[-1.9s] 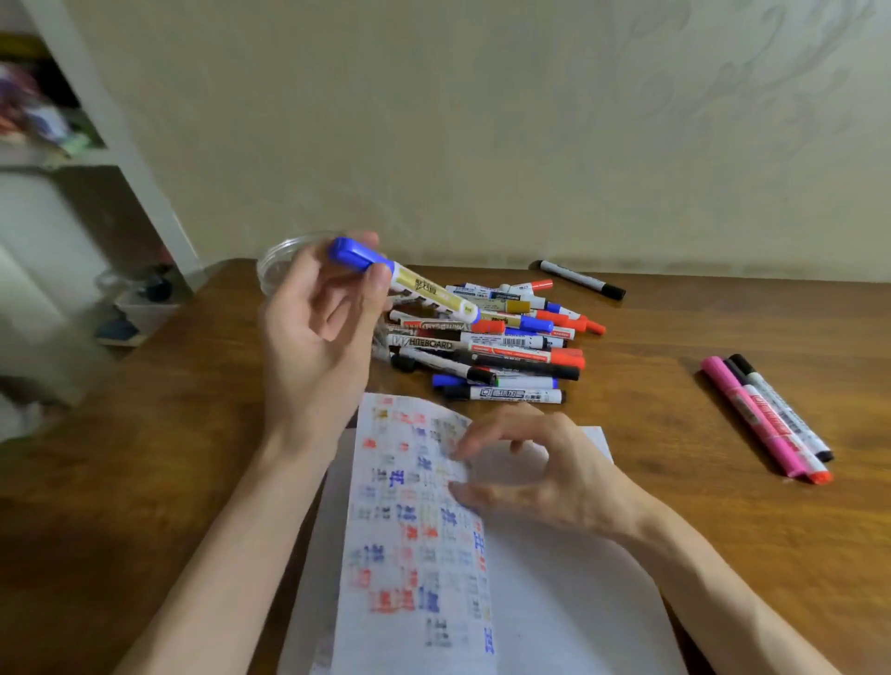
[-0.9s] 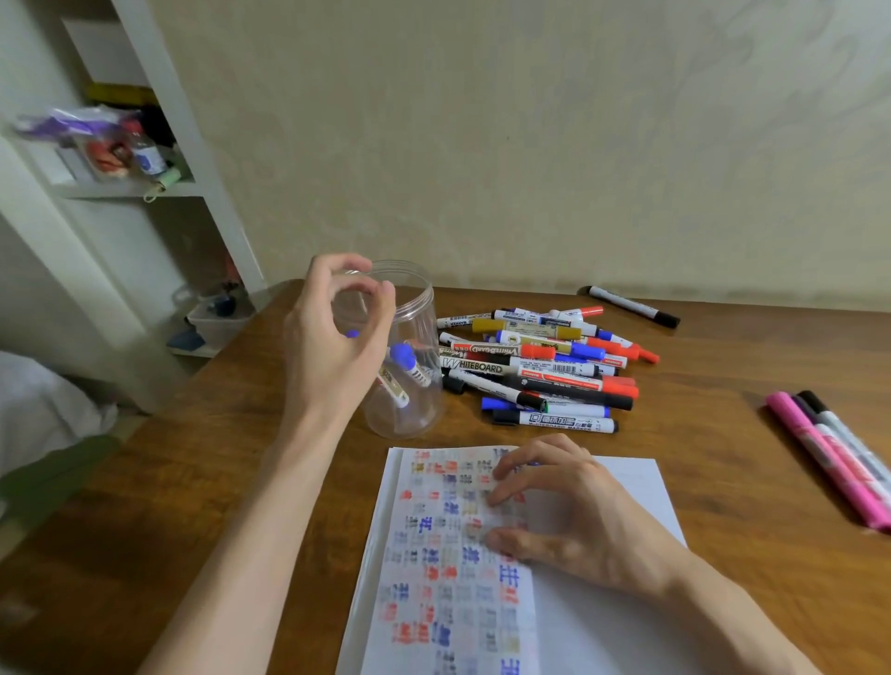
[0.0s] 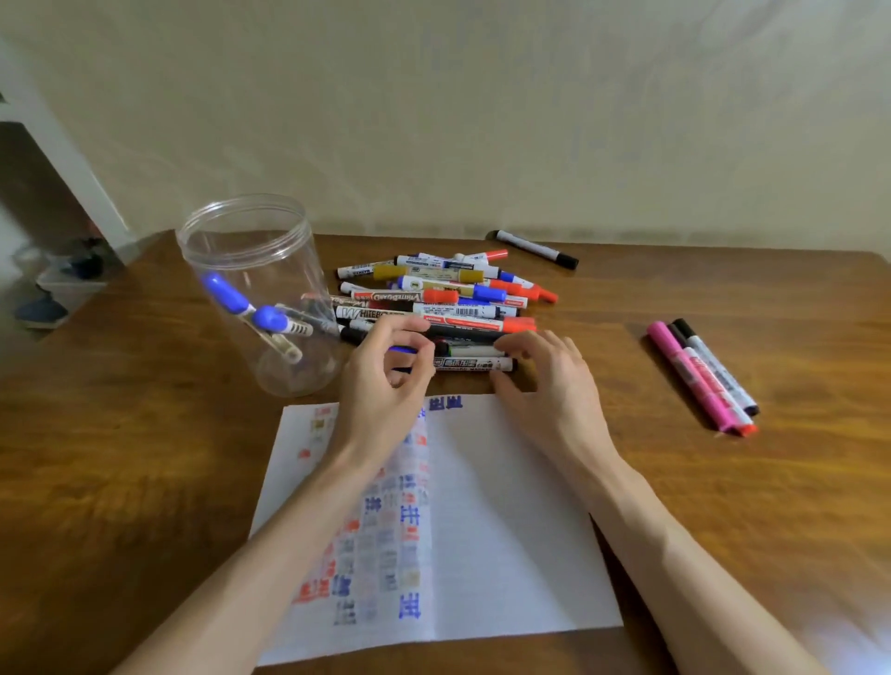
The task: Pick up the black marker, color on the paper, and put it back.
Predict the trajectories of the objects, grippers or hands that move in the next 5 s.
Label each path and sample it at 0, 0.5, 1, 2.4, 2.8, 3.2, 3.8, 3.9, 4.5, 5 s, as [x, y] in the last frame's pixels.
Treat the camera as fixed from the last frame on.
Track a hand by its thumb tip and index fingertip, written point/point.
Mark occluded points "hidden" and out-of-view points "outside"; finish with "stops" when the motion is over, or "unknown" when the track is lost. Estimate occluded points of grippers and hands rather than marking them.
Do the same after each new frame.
white marker with black cap: [464, 363] [459, 349] [484, 353] [514, 352] [515, 353] [518, 352] [517, 353] [516, 353] [521, 352] [524, 350]
left hand: [431, 344]/[427, 322] [429, 363]/[424, 331] [449, 374]/[454, 366] [430, 363]/[438, 351] stops
right hand: [495, 374]/[497, 349] [513, 334]/[507, 331] [480, 343]/[472, 359] [483, 369]/[489, 377] [483, 368]/[487, 374] [489, 365]/[493, 372] [487, 365]/[491, 371] [485, 364]/[488, 369] [490, 362]/[492, 372] [493, 362]/[497, 368]

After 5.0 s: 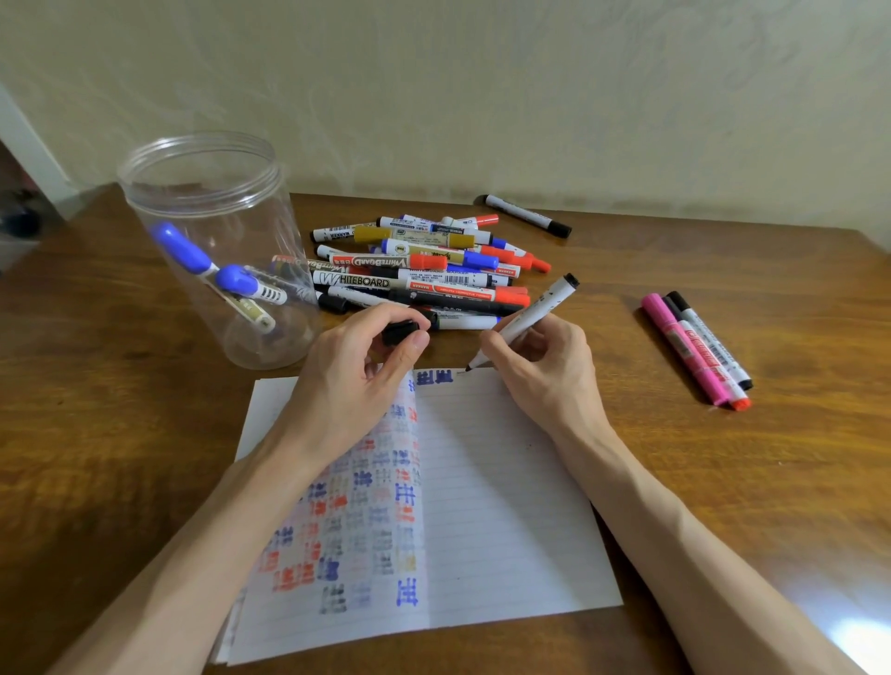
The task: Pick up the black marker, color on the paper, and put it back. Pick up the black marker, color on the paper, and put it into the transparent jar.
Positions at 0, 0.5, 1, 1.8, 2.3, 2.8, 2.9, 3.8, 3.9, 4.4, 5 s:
white marker with black cap: [523, 320] [524, 319] [519, 309] [478, 343] [471, 342] [539, 314] [551, 317] [656, 333] [656, 332] [658, 339] [662, 348]
all-black marker: [448, 301] [448, 301] [448, 301] [448, 301] [448, 301] [448, 301] [448, 301] [448, 301] [448, 301] [448, 301] [471, 301]
left hand: [423, 334]/[428, 320] [418, 342]/[430, 311] [434, 354]/[433, 325] [414, 355]/[423, 333] [408, 341]/[424, 320] [427, 359]/[429, 342] [432, 333]/[429, 320] [443, 332]/[449, 319] [448, 334]/[446, 317] [444, 331]/[439, 312] [410, 339]/[404, 309]
right hand: [486, 333]/[490, 340] [484, 340]/[489, 346] [487, 311]/[484, 320] [484, 347]/[486, 348] [478, 351]/[481, 348] [533, 325]/[540, 322] [543, 318]/[555, 320] [658, 332]/[675, 318] [657, 333]/[674, 316] [587, 308]/[594, 291] [527, 303]/[525, 284]

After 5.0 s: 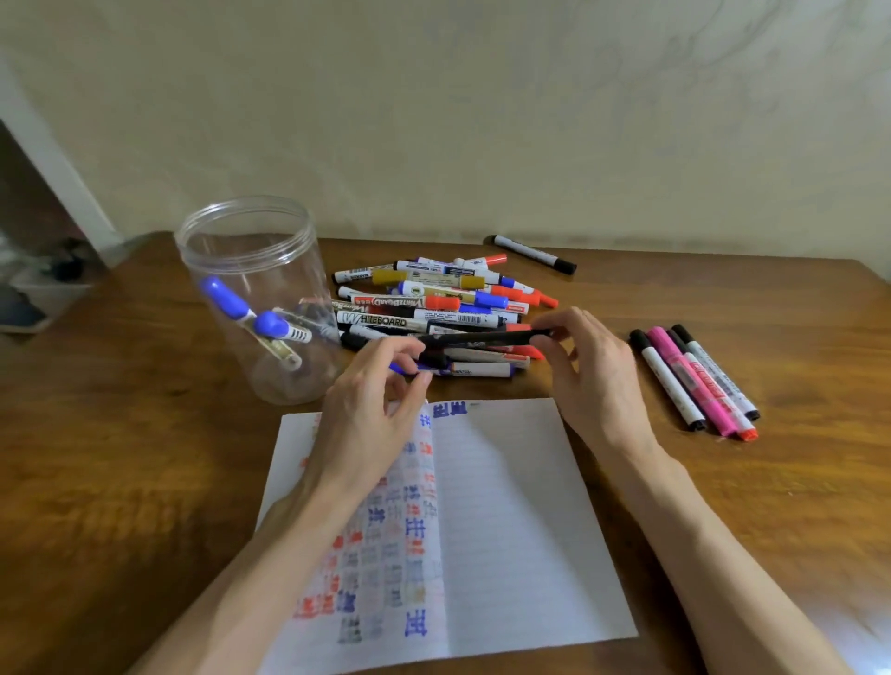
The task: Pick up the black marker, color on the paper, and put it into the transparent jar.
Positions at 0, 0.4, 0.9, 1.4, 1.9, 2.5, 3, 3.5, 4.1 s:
all-black marker: [484, 338] [463, 338] [461, 393] [504, 355] [579, 329] [529, 358] stops
left hand: [428, 375]/[423, 347] [400, 352]/[393, 319] [426, 352]/[429, 336] [447, 378]/[454, 371] [421, 369]/[437, 370] [425, 381]/[430, 367] stops
right hand: [537, 340]/[535, 322] [533, 342]/[531, 333] [469, 412]/[470, 405] [483, 355]/[475, 370] [547, 333]/[542, 348] [494, 365]/[495, 369] [502, 365]/[503, 378] stops

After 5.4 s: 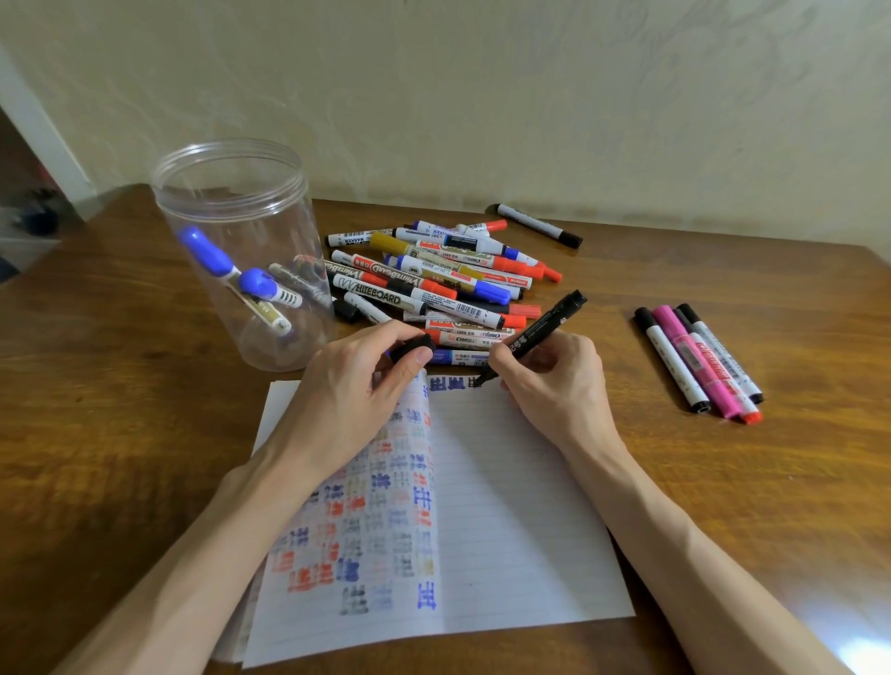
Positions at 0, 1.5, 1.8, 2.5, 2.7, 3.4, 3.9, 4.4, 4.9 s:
all-black marker: [532, 335] [490, 340] [476, 343] [461, 354] [462, 347] [234, 73] [125, 60] [266, 235] [279, 259]
left hand: [423, 348]/[427, 336] [436, 365]/[438, 332] [414, 349]/[421, 322] [405, 349]/[419, 323] [412, 345]/[420, 322] [206, 7]/outside [59, 12]/outside [252, 156]/[254, 148] [292, 214]/[306, 180]
right hand: [495, 345]/[501, 367] [475, 345]/[470, 336] [504, 329]/[491, 339] [479, 356]/[472, 338] [475, 352]/[469, 335] [389, 436]/[394, 413] [401, 459]/[363, 446] [403, 462]/[371, 447] [409, 462]/[377, 444]

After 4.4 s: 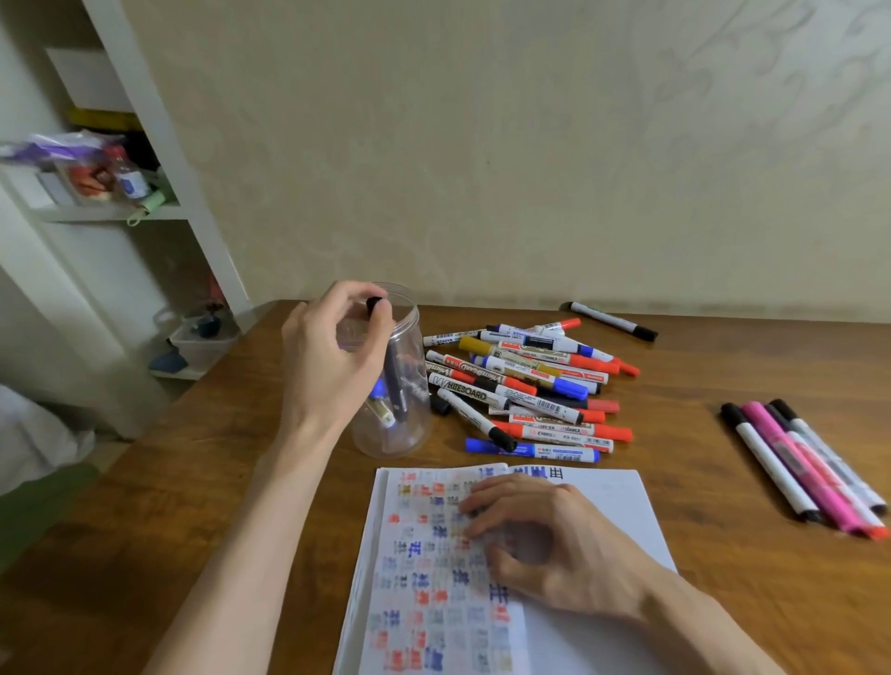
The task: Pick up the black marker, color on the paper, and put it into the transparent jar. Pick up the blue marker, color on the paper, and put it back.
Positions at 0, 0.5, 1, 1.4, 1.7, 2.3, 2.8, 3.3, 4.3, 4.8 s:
all-black marker: [388, 355] [396, 372] [404, 389] stops
blue and white marker: [532, 450] [532, 450] [532, 450] [535, 451] [569, 410] [565, 417] [601, 421] [659, 408] [626, 424] [628, 423]
left hand: [386, 304]/[386, 296] [415, 348]/[426, 325] [478, 428]/[484, 407] [498, 437]/[506, 413] [515, 431]/[518, 418] [522, 419]/[520, 412] [550, 449]/[551, 463] [525, 436]/[534, 457] [529, 437]/[530, 446] [531, 436]/[529, 448]
right hand: [494, 552]/[466, 535] [499, 552]/[471, 533] [577, 444]/[577, 426] [569, 456]/[570, 440] [611, 416]/[607, 414] [607, 402]/[589, 418] [585, 412]/[573, 442] [631, 388]/[624, 417] [586, 437]/[593, 446] [589, 439]/[597, 450]

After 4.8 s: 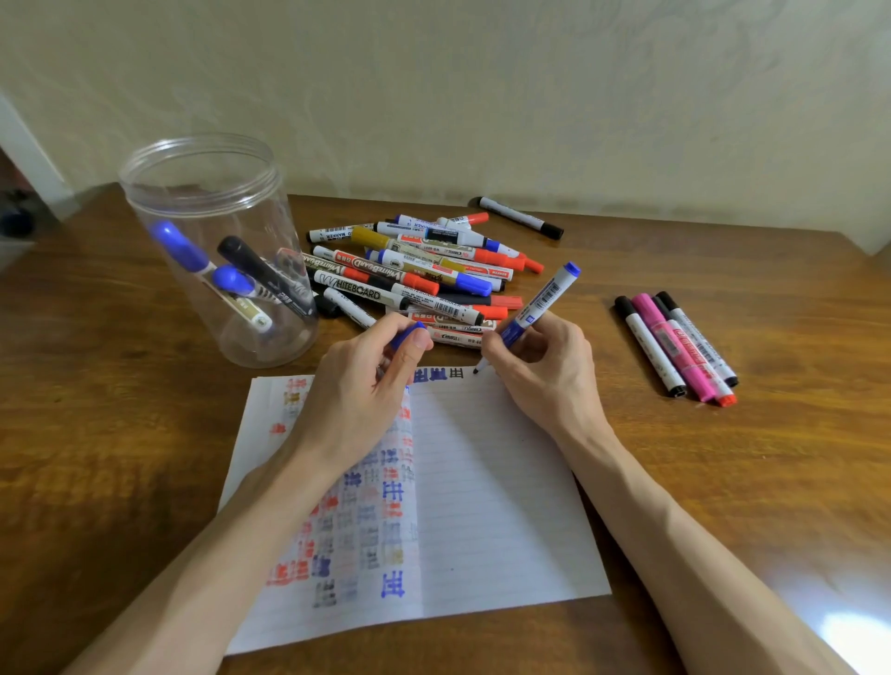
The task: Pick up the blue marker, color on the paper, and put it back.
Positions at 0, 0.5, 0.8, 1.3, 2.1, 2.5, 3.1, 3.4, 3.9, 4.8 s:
blue and white marker: [529, 315] [531, 312] [530, 315] [528, 318] [533, 314] [543, 307] [504, 319] [495, 322] [481, 344] [548, 314]
left hand: [425, 328]/[425, 344] [426, 328]/[426, 346] [425, 329]/[423, 346] [427, 332]/[425, 346] [431, 340]/[430, 329] [430, 345]/[437, 321] [431, 343]/[432, 321] [418, 333]/[424, 312] [411, 343]/[420, 323] [420, 326]/[410, 270]
right hand: [490, 333]/[497, 344] [491, 337]/[501, 347] [490, 328]/[493, 337] [482, 338]/[485, 345] [491, 331]/[498, 344] [498, 314]/[497, 320] [474, 322]/[471, 333] [494, 303]/[471, 322] [493, 347]/[484, 337] [548, 318]/[551, 309]

